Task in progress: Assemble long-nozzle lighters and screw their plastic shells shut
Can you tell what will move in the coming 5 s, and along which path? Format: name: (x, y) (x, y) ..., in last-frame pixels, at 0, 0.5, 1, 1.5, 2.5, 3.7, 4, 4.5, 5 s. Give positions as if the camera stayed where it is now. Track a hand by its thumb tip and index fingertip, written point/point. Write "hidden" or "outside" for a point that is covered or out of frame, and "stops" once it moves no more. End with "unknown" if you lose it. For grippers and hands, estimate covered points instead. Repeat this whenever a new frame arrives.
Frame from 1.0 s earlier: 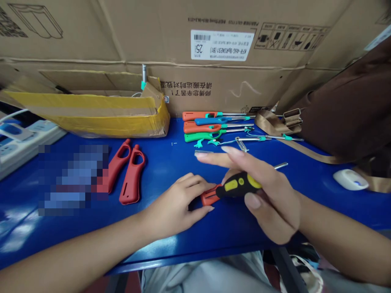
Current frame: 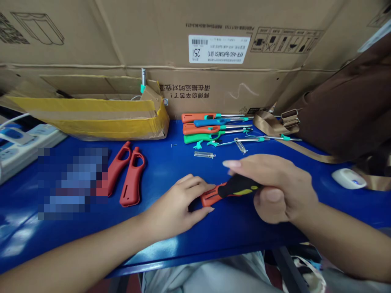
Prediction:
black and yellow screwdriver: (229, 187) (229, 182) (233, 192) (226, 178) (231, 192) (229, 190) (231, 200) (231, 179) (262, 125)
orange long-nozzle lighter: (211, 197) (213, 197) (210, 196) (212, 198) (211, 196) (208, 201) (208, 197) (214, 192) (224, 185)
left hand: (213, 209)/(218, 193) (213, 209)/(219, 191) (212, 207)/(219, 194) (213, 207)/(216, 197) (212, 208)/(219, 194) (213, 207)/(218, 192) (211, 203)/(217, 195) (214, 201)/(215, 193) (202, 198)/(215, 181)

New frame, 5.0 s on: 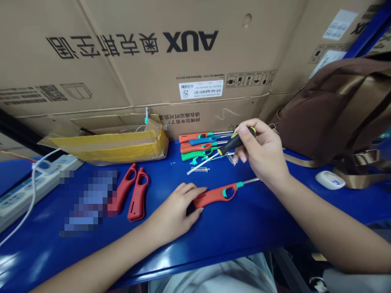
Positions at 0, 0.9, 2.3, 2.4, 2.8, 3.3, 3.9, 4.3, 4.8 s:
black and yellow screwdriver: (230, 145) (240, 151) (231, 149) stops
orange long-nozzle lighter: (217, 195) (204, 135) (196, 137) stops
red lighter shell half with slot: (138, 195) (138, 195) (173, 197) (192, 201) (204, 201) (201, 197) (205, 176) (205, 205) (209, 202)
red lighter shell half: (140, 198) (140, 198) (174, 197) (193, 201) (204, 200) (200, 188) (192, 187) (203, 183) (198, 177)
left hand: (199, 208)/(209, 192) (195, 143)/(193, 138) (171, 204)/(174, 189) (187, 208)/(193, 191) (196, 210)/(198, 201) (196, 207)/(197, 182) (189, 191)/(186, 174) (193, 192)/(196, 188) (199, 215)/(210, 207)
right hand: (235, 130)/(237, 135) (230, 153)/(227, 146) (234, 155)/(226, 149) (231, 154)/(225, 151) (218, 217)/(214, 196) (213, 178)/(212, 184) (217, 171)/(220, 178) (221, 163)/(223, 161) (238, 154)/(237, 154)

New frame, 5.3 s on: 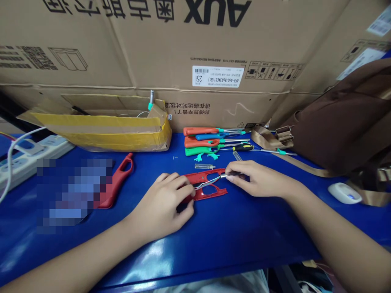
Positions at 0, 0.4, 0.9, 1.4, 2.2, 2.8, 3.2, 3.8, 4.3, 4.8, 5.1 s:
red lighter shell half with slot: (208, 193) (204, 193) (204, 191) (203, 192) (202, 191) (196, 197) (196, 196) (200, 194) (201, 194) stops
metal nozzle with teal collar and wires: (227, 175) (230, 187) (227, 187) (227, 188) (230, 186) (236, 185) (235, 186) (233, 190) (234, 189) (227, 191) (233, 190)
left hand: (191, 201)/(192, 202) (192, 199)/(193, 195) (192, 196)/(198, 186) (193, 196)/(198, 186) (194, 197)/(198, 186) (196, 199)/(201, 189) (195, 199)/(201, 191) (194, 193)/(198, 190) (197, 195)/(201, 193) (192, 189)/(196, 187) (196, 196)/(202, 192)
right hand: (228, 178)/(230, 182) (232, 188)/(229, 191) (230, 187)/(227, 191) (229, 186)/(231, 192) (229, 188)/(226, 190) (211, 197)/(207, 193) (211, 194)/(211, 197) (215, 200)/(214, 198) (215, 207)/(213, 204) (219, 176)/(216, 177) (231, 164)/(226, 158)

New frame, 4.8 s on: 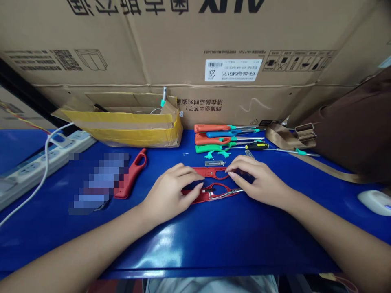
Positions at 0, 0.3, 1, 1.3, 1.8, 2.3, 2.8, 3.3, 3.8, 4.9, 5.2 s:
metal nozzle with teal collar and wires: (238, 190) (245, 189) (244, 189) (247, 188) (247, 188) (244, 188) (250, 187) (249, 187) (243, 191) (244, 188) (243, 187)
teal plastic trigger: (224, 154) (224, 154) (224, 153) (230, 159) (242, 165) (234, 177) (215, 187) (213, 187) (216, 188) stops
left hand: (202, 186)/(206, 183) (206, 193)/(212, 189) (205, 193)/(212, 192) (206, 195)/(213, 192) (206, 197)/(214, 196) (211, 199)/(216, 193) (212, 197)/(206, 192) (208, 194)/(210, 193) (210, 194)/(210, 187) (205, 193)/(210, 192) (205, 192)/(211, 192)
right hand: (231, 174)/(226, 175) (243, 163)/(237, 156) (237, 165)/(225, 155) (238, 164)/(232, 160) (239, 166)/(236, 165) (233, 169)/(236, 167) (222, 190)/(223, 189) (222, 195)/(221, 194) (230, 190)/(227, 195) stops

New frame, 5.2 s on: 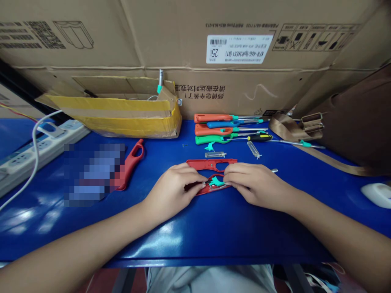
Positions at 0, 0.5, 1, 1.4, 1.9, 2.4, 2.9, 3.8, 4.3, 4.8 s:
red lighter shell half with slot: (209, 188) (208, 189) (208, 190) (210, 188) (212, 187) (214, 186) (212, 190) (216, 182) (211, 186) (205, 182)
left hand: (205, 184)/(211, 184) (202, 184)/(211, 183) (200, 186)/(211, 182) (204, 189)/(219, 185) (206, 193)/(219, 184) (208, 195)/(216, 184) (209, 196)/(215, 177) (201, 192)/(215, 182) (206, 189)/(211, 182) (200, 170)/(203, 162)
right hand: (231, 181)/(225, 188) (230, 181)/(225, 190) (231, 184)/(225, 191) (228, 186)/(225, 191) (229, 185)/(226, 189) (236, 182)/(225, 186) (232, 185)/(226, 189) (228, 177)/(230, 178) (227, 188)/(225, 189) (227, 187)/(229, 191)

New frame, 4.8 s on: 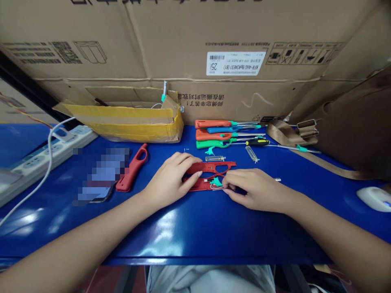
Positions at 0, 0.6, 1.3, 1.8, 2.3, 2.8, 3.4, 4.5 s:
red lighter shell half with slot: (205, 185) (204, 185) (206, 182) (210, 182) (211, 186) stops
metal nozzle with teal collar and wires: (246, 184) (249, 184) (253, 184) (254, 182) (247, 184) stops
clear plastic gas tank: (215, 159) (217, 159) (220, 154) (198, 171) (200, 178) (201, 180) stops
left hand: (201, 173)/(203, 165) (214, 162)/(216, 158) (221, 155)/(226, 156) (213, 175)/(211, 168) (211, 181)/(214, 174) (213, 185)/(217, 176) stops
right hand: (227, 189)/(228, 193) (225, 191)/(228, 193) (228, 191)/(232, 193) (227, 187)/(225, 190) (224, 184)/(219, 189) (224, 187)/(220, 193) stops

